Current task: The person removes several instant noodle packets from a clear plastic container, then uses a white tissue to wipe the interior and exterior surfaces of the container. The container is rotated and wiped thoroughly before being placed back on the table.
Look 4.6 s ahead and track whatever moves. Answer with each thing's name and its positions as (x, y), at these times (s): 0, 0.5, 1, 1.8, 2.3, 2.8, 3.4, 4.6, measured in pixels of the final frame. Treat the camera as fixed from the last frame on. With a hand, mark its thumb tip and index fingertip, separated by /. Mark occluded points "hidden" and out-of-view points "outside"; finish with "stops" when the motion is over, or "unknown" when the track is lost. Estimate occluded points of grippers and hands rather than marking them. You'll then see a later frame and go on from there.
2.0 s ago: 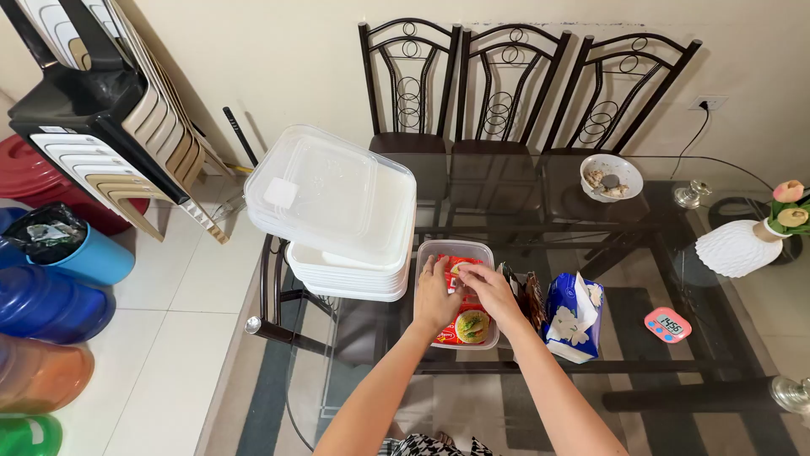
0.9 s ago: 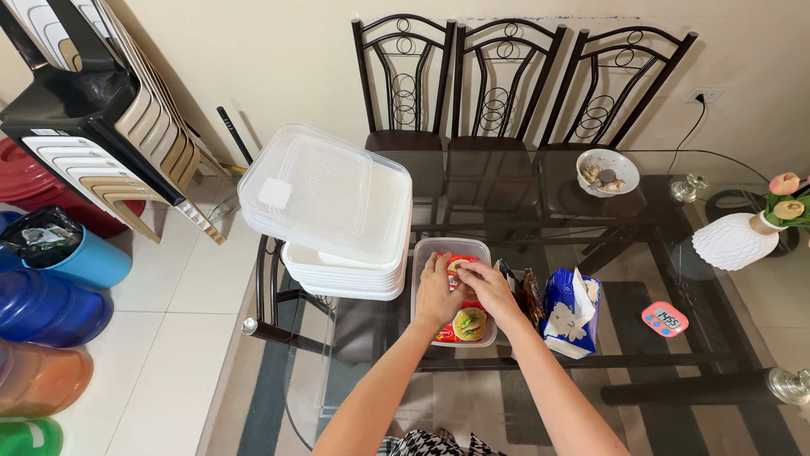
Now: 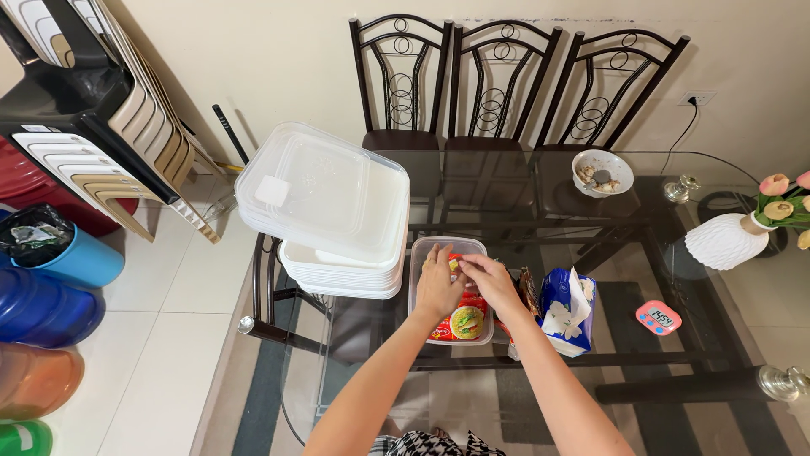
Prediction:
white tissue: (578, 295) (578, 295) (578, 295) (578, 295) (577, 281) (485, 286) (448, 301) (463, 287)
red instant noodle packet: (462, 280) (463, 292) (445, 254) stops
left hand: (465, 271)/(449, 243) (470, 324)/(449, 273) (448, 342)/(458, 300) (445, 327)/(454, 284) (470, 289)/(471, 268) (479, 272)/(489, 279) (445, 282)/(456, 281) (467, 300)/(469, 284)
right hand: (464, 261)/(458, 259) (465, 307)/(464, 289) (512, 326)/(516, 297) (505, 304)/(510, 270) (585, 275)/(589, 267) (495, 276)/(496, 266) (462, 293)/(468, 271) (483, 304)/(495, 257)

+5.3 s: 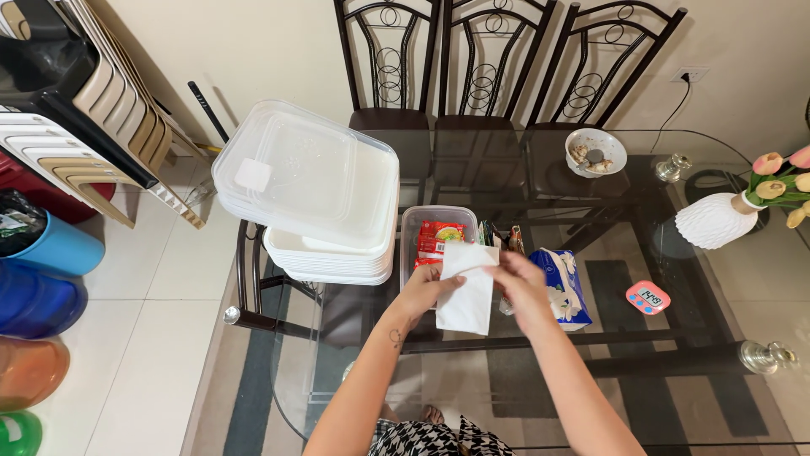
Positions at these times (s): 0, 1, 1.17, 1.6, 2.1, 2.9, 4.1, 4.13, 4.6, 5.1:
white tissue: (466, 288) (482, 286) (492, 265) (451, 288) (460, 290) (451, 288) (519, 259) (521, 254) (460, 252) (469, 238)
red instant noodle packet: (420, 290) (420, 290) (420, 290) (420, 290) (420, 290) (420, 290) (444, 263) (439, 258) (427, 287) (438, 283)
left hand: (462, 280)/(467, 278) (460, 281)/(467, 285) (451, 281)/(456, 284) (427, 285)/(435, 288) (437, 277)/(436, 288) (454, 284)/(460, 277) (453, 290)/(435, 273) (452, 284)/(438, 266) (407, 233)/(445, 235) (424, 235)/(458, 235)
right hand: (489, 267)/(490, 253) (513, 266)/(519, 256) (534, 249)/(540, 244) (482, 267)/(491, 263) (497, 254)/(490, 252) (463, 285)/(471, 268) (529, 257)/(542, 240) (526, 255)/(538, 237) (437, 284)/(429, 258) (457, 261)/(455, 234)

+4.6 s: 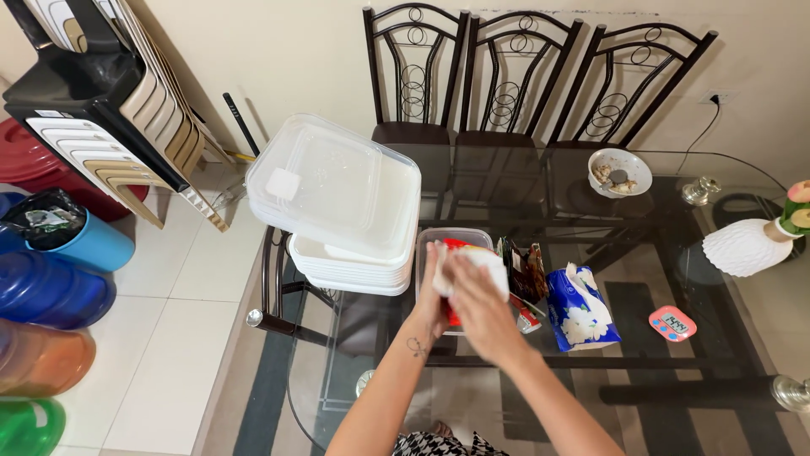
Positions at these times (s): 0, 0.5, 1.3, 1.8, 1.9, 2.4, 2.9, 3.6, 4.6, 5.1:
white tissue: (478, 270) (487, 256) (469, 251) (471, 264) (459, 254) (440, 265) (483, 268) (454, 285) (460, 256) (470, 277)
red instant noodle packet: (452, 304) (459, 293) (458, 285) (457, 285) (458, 296) (449, 302) (459, 265) (478, 269) (444, 307) (371, 336)
left hand: (425, 248)/(462, 252) (443, 251)/(476, 252) (434, 260)/(472, 262) (441, 262)/(473, 268) (445, 263)/(479, 271) (444, 260)/(473, 264) (444, 251)/(472, 270) (427, 252)/(465, 269) (435, 296)/(442, 292) (358, 329)/(360, 330)
right hand: (454, 299)/(446, 274) (474, 278)/(473, 251) (473, 268)/(473, 249) (475, 275)/(474, 257) (467, 280)/(463, 256) (458, 300)/(453, 271) (481, 294)/(480, 266) (444, 312)/(443, 293) (474, 267)/(475, 267) (482, 281)/(483, 283)

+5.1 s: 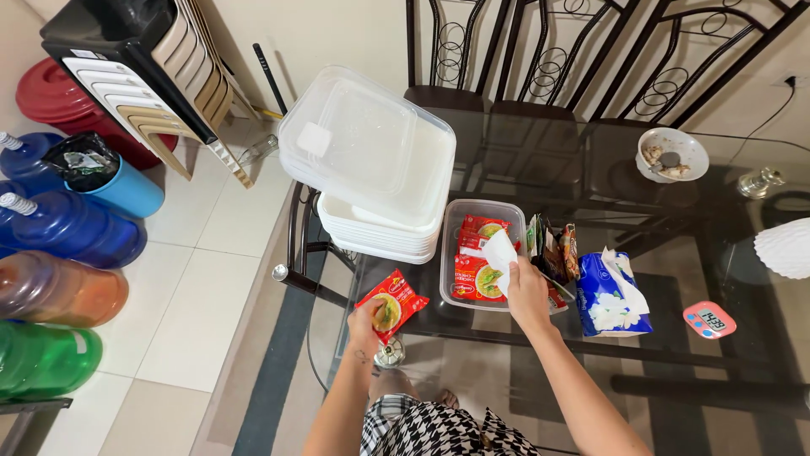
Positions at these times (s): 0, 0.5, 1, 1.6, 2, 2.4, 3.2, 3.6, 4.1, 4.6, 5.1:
white tissue: (500, 257) (505, 261) (558, 265) (498, 242) (489, 247) (508, 241) (525, 247) (509, 260) (485, 231) (476, 235) (473, 270)
red instant noodle packet: (480, 280) (480, 280) (489, 279) (494, 278) (486, 283) (488, 276) (492, 254) (490, 254) (478, 281) (475, 281) (450, 246)
left hand: (379, 297)/(381, 298) (445, 288)/(445, 270) (482, 291)/(482, 270) (476, 244)/(501, 249) (453, 240)/(500, 244) (454, 235)/(499, 237) (478, 233)/(490, 230) (475, 231)/(481, 235) (469, 238)/(500, 247) (467, 238)/(500, 248) (423, 232)/(467, 235)
right hand: (513, 263)/(513, 264) (519, 270)/(517, 268) (579, 269)/(571, 265) (520, 259)/(515, 236) (506, 275)/(506, 250) (508, 268)/(505, 242) (529, 248)/(517, 245) (509, 268)/(504, 256) (500, 271)/(488, 240) (496, 265)/(486, 236) (492, 301)/(477, 275)

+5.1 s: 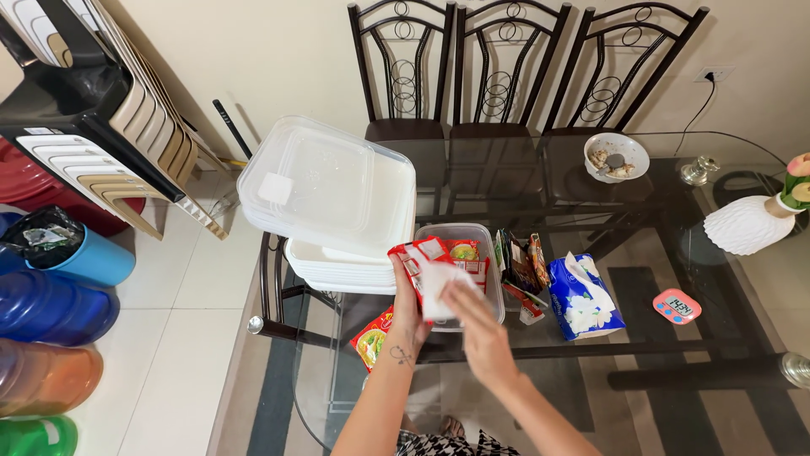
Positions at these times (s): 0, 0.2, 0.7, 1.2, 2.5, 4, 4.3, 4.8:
white tissue: (443, 289) (450, 256) (458, 255) (471, 313) (403, 309) (477, 277) (482, 295) (488, 319)
red instant noodle packet: (421, 267) (448, 300) (442, 274) (436, 277) (420, 271) (387, 324) (383, 323) (370, 330)
left hand: (392, 259)/(436, 254) (426, 267)/(458, 263) (407, 252)/(440, 245) (396, 257)/(421, 261) (390, 264)/(435, 265) (406, 333)/(354, 305) (403, 348)/(356, 286) (447, 283)/(453, 260)
right hand: (466, 316)/(447, 293) (473, 283)/(457, 258) (478, 284)/(472, 259) (468, 285)/(459, 274) (430, 331)/(406, 312) (491, 269)/(491, 259) (492, 288)/(481, 276) (494, 308)/(485, 296)

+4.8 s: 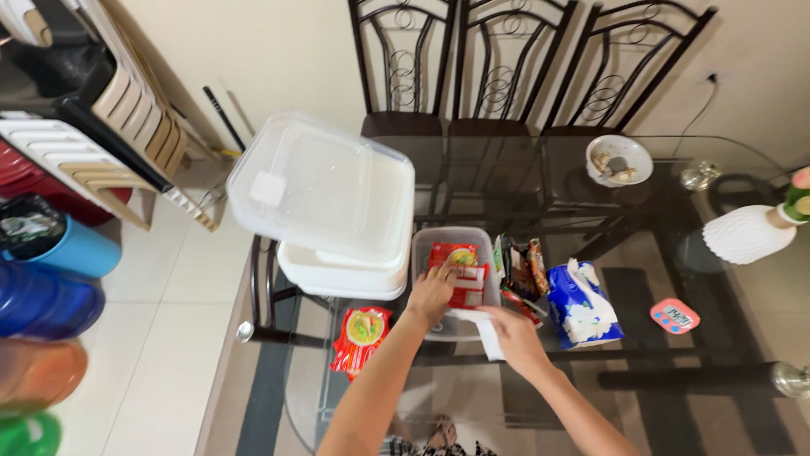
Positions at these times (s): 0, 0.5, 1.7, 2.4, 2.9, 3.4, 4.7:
white tissue: (486, 332) (517, 308) (414, 312) (448, 303) (454, 272) (439, 267) (429, 312)
red instant noodle packet: (464, 284) (470, 275) (459, 347) (446, 367) (444, 358) (435, 367) (432, 365)
left hand: (444, 291)/(451, 267) (455, 300)/(464, 256) (427, 286)/(467, 278) (397, 286)/(441, 278) (398, 278)/(446, 264) (390, 293)/(433, 274) (391, 280)/(439, 273)
right hand: (493, 321)/(483, 308) (530, 303)/(527, 289) (455, 335)/(422, 317) (486, 329)/(459, 307) (477, 296)/(456, 268) (469, 290)/(452, 264) (452, 341)/(436, 315)

